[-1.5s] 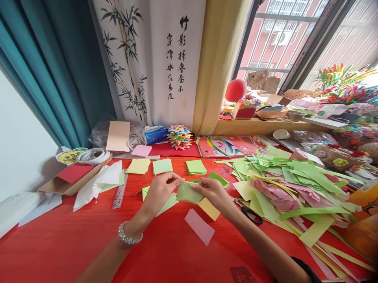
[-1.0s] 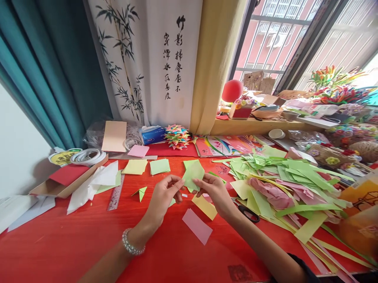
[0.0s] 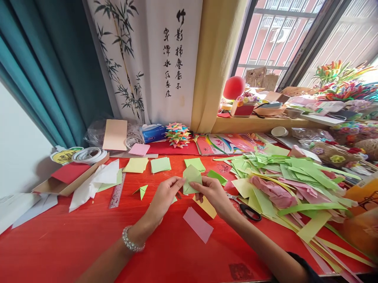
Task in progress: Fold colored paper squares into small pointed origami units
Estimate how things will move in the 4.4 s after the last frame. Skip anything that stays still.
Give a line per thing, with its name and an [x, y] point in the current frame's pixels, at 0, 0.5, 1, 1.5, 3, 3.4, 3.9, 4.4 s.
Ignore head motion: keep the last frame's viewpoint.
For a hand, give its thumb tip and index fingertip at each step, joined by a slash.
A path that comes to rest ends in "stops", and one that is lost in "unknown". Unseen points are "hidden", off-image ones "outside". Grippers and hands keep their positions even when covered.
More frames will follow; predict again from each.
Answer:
light green origami paper: [191, 180] [193, 178] [189, 184] [189, 185] [189, 188] [191, 191] [187, 187] [189, 185]
left hand: [186, 181]/[187, 188] [190, 184]/[187, 193] [184, 177]/[184, 184] [184, 177]/[185, 173] [185, 180]/[188, 184] [186, 181]/[181, 193] [184, 179]/[183, 185] [186, 180]/[182, 187]
right hand: [192, 182]/[193, 191] [193, 180]/[193, 188] [188, 185]/[192, 193] [195, 177]/[191, 181] [193, 180]/[190, 183] [192, 183]/[191, 188] [193, 180]/[191, 188] [192, 180]/[198, 189]

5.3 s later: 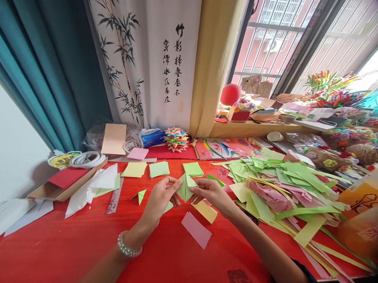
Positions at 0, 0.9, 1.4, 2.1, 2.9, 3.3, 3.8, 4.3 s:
light green origami paper: [185, 187] [189, 188] [189, 186] [189, 188] [184, 187] [184, 191] [182, 198] [183, 204]
left hand: [182, 181]/[181, 187] [186, 183]/[185, 185] [187, 186]/[187, 187] [185, 187]/[188, 183] [181, 181]/[182, 178] [183, 183]/[183, 182] [184, 185]/[184, 192] [188, 189]/[189, 191]
right hand: [191, 188]/[187, 190] [192, 184]/[190, 190] [194, 183]/[189, 185] [193, 186]/[188, 182] [192, 187]/[192, 189] [189, 190]/[188, 195] [186, 199]/[189, 206] [182, 203]/[193, 219]

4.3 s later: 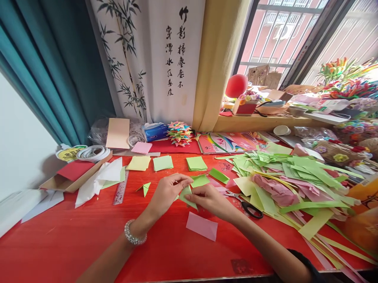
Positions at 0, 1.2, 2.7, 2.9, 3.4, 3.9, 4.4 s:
light green origami paper: [187, 196] [188, 188] [192, 179] [193, 179] [192, 182] [193, 180] [191, 179]
left hand: [192, 182]/[194, 183] [189, 176]/[186, 183] [187, 178]/[191, 176] [188, 178]/[191, 175] [187, 177]/[191, 176] [186, 178]/[192, 177] [190, 175]/[189, 173]
right hand: [186, 195]/[197, 210] [196, 178]/[199, 186] [200, 177]/[192, 169] [199, 178]/[193, 173] [200, 178]/[193, 176] [201, 177]/[195, 175] [199, 180]/[194, 181]

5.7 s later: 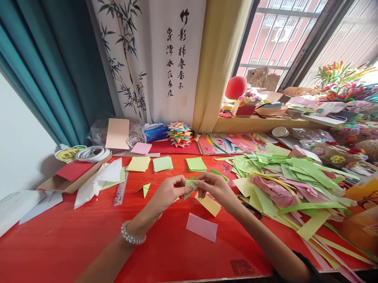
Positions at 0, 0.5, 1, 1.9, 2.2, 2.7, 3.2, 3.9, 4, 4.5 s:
light green origami paper: [190, 188] [190, 187] [187, 190] [186, 180] [187, 181] [192, 179] [188, 185] [190, 183] [189, 182] [163, 185]
left hand: [193, 187]/[187, 192] [191, 179]/[189, 184] [190, 182]/[185, 190] [189, 180]/[191, 174] [191, 180]/[192, 181] [188, 177]/[187, 183] [192, 183]/[190, 189] [187, 179]/[187, 187] [182, 175]/[184, 184] [161, 176]/[160, 177]
right hand: [195, 181]/[196, 185] [193, 180]/[194, 190] [189, 191]/[189, 200] [195, 181]/[191, 179] [192, 185]/[189, 184] [192, 184]/[193, 192] [189, 190]/[192, 199] [192, 184]/[196, 193] [191, 184]/[196, 194] [201, 174]/[199, 188]

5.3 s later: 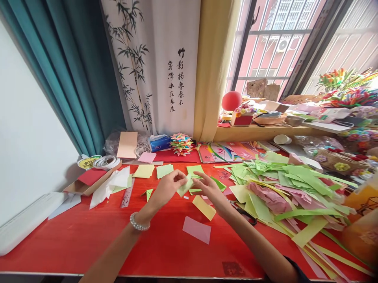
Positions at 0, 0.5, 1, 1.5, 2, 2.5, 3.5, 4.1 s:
light green origami paper: [185, 186] [191, 190] [194, 190] [194, 194] [194, 196] [194, 198] [187, 195] [190, 198]
left hand: [188, 179]/[187, 183] [186, 180]/[190, 178] [188, 187]/[196, 183] [189, 185]/[196, 183] [193, 189]/[193, 192] [195, 192]/[194, 195] [187, 181]/[186, 190] [189, 185]/[191, 191]
right hand: [193, 181]/[190, 174] [198, 177]/[192, 180] [199, 175]/[195, 181] [197, 178]/[194, 184] [194, 181]/[193, 185] [193, 182]/[195, 187] [195, 181]/[188, 178] [190, 186]/[190, 196]

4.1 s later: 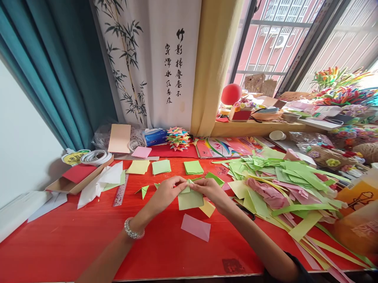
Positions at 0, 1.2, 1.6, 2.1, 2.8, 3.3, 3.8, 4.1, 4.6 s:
light green origami paper: [190, 197] [190, 208] [187, 202] [182, 191] [193, 178] [191, 180] [192, 182] [190, 183] [191, 187]
left hand: [188, 183]/[189, 188] [187, 186]/[187, 194] [186, 182]/[186, 189] [180, 176]/[180, 181] [184, 183]/[179, 182] [182, 179]/[182, 173] [182, 177]/[186, 179] [182, 177]/[185, 181] [183, 179]/[184, 186]
right hand: [189, 184]/[189, 194] [184, 195]/[192, 201] [187, 186]/[195, 197] [192, 181]/[194, 191] [192, 178]/[190, 181] [196, 176]/[192, 167] [198, 176]/[194, 167] [196, 177]/[193, 166] [194, 179]/[187, 176]

